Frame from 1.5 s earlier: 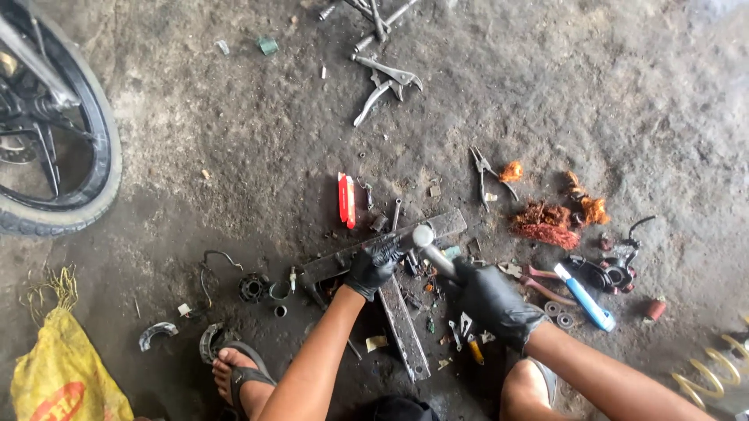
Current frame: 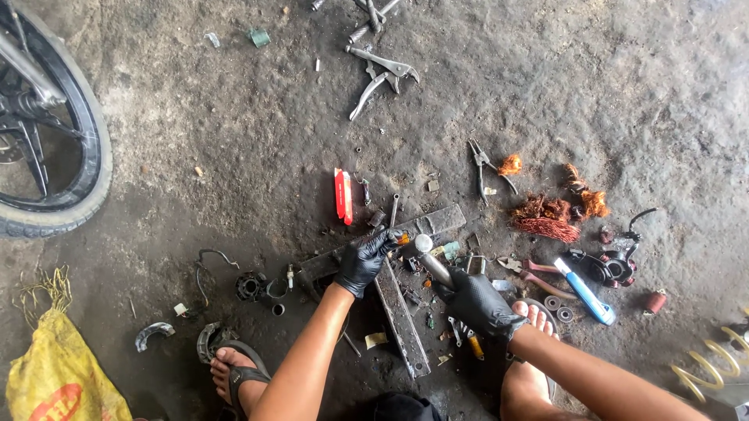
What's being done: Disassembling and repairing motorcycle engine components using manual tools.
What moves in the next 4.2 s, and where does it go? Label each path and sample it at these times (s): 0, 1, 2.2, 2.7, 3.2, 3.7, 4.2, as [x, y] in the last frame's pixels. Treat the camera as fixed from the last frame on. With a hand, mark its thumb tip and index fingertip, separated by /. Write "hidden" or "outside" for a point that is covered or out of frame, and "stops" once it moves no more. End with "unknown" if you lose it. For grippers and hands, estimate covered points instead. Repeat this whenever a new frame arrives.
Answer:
steel hammer with metal handle: [435, 265] [434, 262] [427, 251] [435, 254] [432, 259] [470, 313] [490, 378]
small copper stator coil: [399, 240] [397, 240] [397, 244] [391, 243] [390, 239] [396, 245] [411, 284]
left hand: [392, 244]/[396, 232] [394, 244]/[396, 233] [391, 246]/[392, 233] [388, 238]/[389, 229] [390, 241]/[388, 229] [407, 254]/[396, 238] [417, 291]/[405, 274]
right hand: [438, 287]/[445, 286] [441, 288]/[444, 276] [436, 276]/[441, 269] [437, 279]/[445, 275] [434, 283]/[442, 275] [484, 312]/[480, 305] [423, 294]/[415, 273]

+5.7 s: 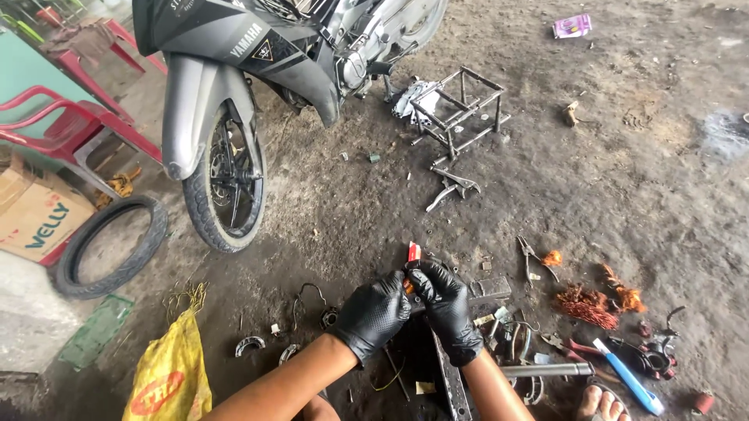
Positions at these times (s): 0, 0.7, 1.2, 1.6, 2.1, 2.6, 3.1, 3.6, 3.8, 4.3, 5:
small copper stator coil: [407, 284] [411, 284] [409, 275] [405, 278] [406, 278] [405, 270] [404, 274] [406, 276] [409, 276] [408, 266] [403, 275]
left hand: [406, 293]/[405, 281] [410, 289]/[408, 281] [414, 292]/[399, 278] [414, 301]/[396, 265] [403, 280]/[398, 277] [404, 281]/[399, 267] [407, 274]/[397, 274] [400, 273]/[403, 273] [395, 271]/[398, 273] [407, 280]/[401, 257] [397, 274]/[403, 266]

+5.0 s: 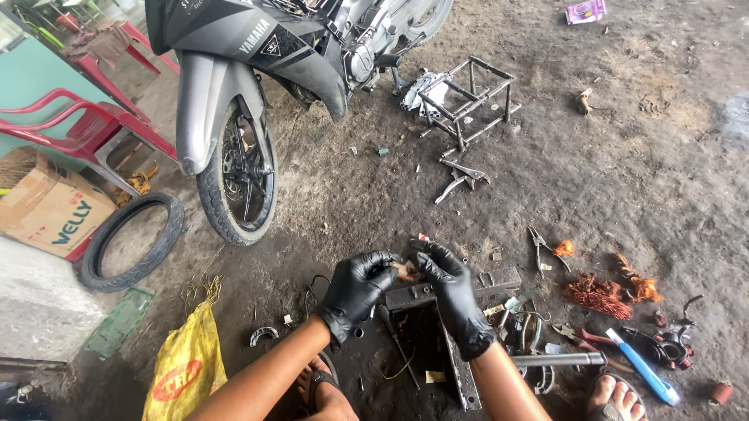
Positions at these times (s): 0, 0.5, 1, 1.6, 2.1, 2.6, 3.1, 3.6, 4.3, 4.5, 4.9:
small copper stator coil: [404, 270] [397, 266] [392, 258] [390, 262] [390, 264] [389, 265] [388, 266] [390, 265] [392, 261] [395, 266] [404, 262]
left hand: [397, 269]/[403, 261] [387, 257]/[393, 251] [389, 260]/[393, 241] [390, 255]/[391, 252] [391, 263]/[391, 255] [386, 261]/[387, 255] [376, 267]/[381, 253] [370, 268]/[379, 248] [381, 259]/[381, 256] stops
right hand: [422, 260]/[416, 252] [403, 274]/[399, 261] [395, 279]/[400, 258] [396, 279]/[400, 261] [397, 280]/[398, 263] [399, 278]/[401, 260] [394, 278]/[394, 259] [411, 272]/[401, 273] [405, 268]/[396, 271] [398, 275]/[394, 265] [414, 269]/[406, 271]

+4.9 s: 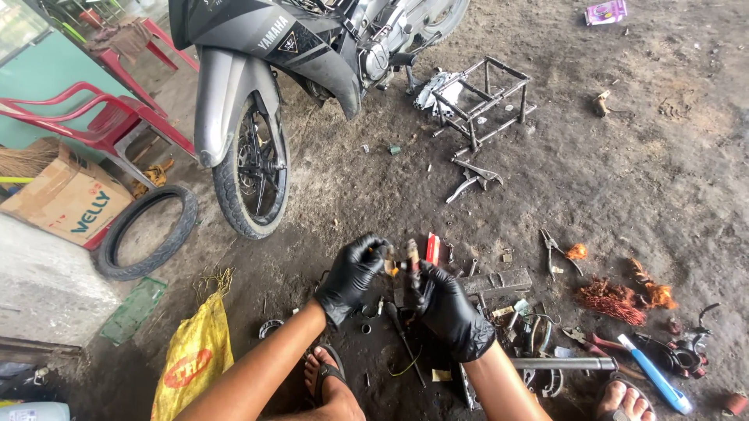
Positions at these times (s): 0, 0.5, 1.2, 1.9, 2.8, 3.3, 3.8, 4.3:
blue utility knife: [654, 374] [654, 374] [654, 374] [654, 374] [531, 235] [419, 276] [420, 279] [432, 308]
left hand: [387, 253]/[389, 257] [407, 269]/[415, 245] [409, 248]/[416, 256] [418, 256]/[427, 241] [415, 250]/[421, 235] [402, 265]/[405, 239] [405, 271]/[405, 242] [399, 266]/[401, 238]
right hand: [423, 267]/[415, 269] [426, 273]/[419, 291] [535, 257]/[521, 249] [548, 342]/[551, 341] [521, 233]/[521, 220] [423, 291]/[422, 259] [423, 287]/[419, 262] [434, 275]/[422, 267]

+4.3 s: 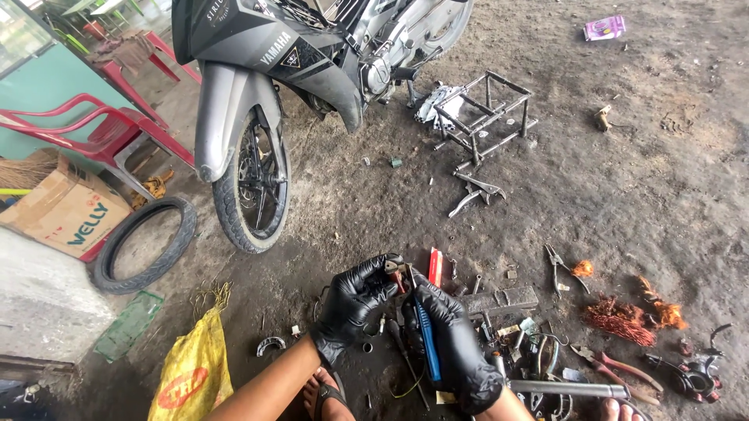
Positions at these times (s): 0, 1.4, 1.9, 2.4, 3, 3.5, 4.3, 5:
right hand: [428, 296]/[416, 288] [413, 312]/[407, 284] [423, 306]/[410, 303] [413, 312]/[408, 285] [412, 312]/[403, 301] [410, 311]/[407, 279] [410, 311]/[407, 280] [421, 298]/[407, 295]

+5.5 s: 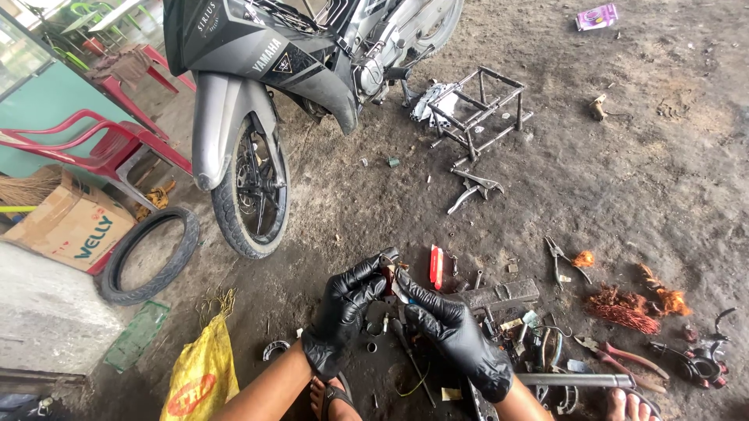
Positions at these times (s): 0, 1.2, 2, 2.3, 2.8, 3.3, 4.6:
blue utility knife: [415, 313] [423, 335] [423, 338] [423, 340] [424, 341] [423, 342] [414, 308]
right hand: [413, 314]/[407, 286] [426, 299]/[410, 292] [422, 303]/[409, 300] [420, 302]/[405, 296] [418, 302]/[401, 288] [427, 307]/[413, 293] [411, 314]/[409, 286]

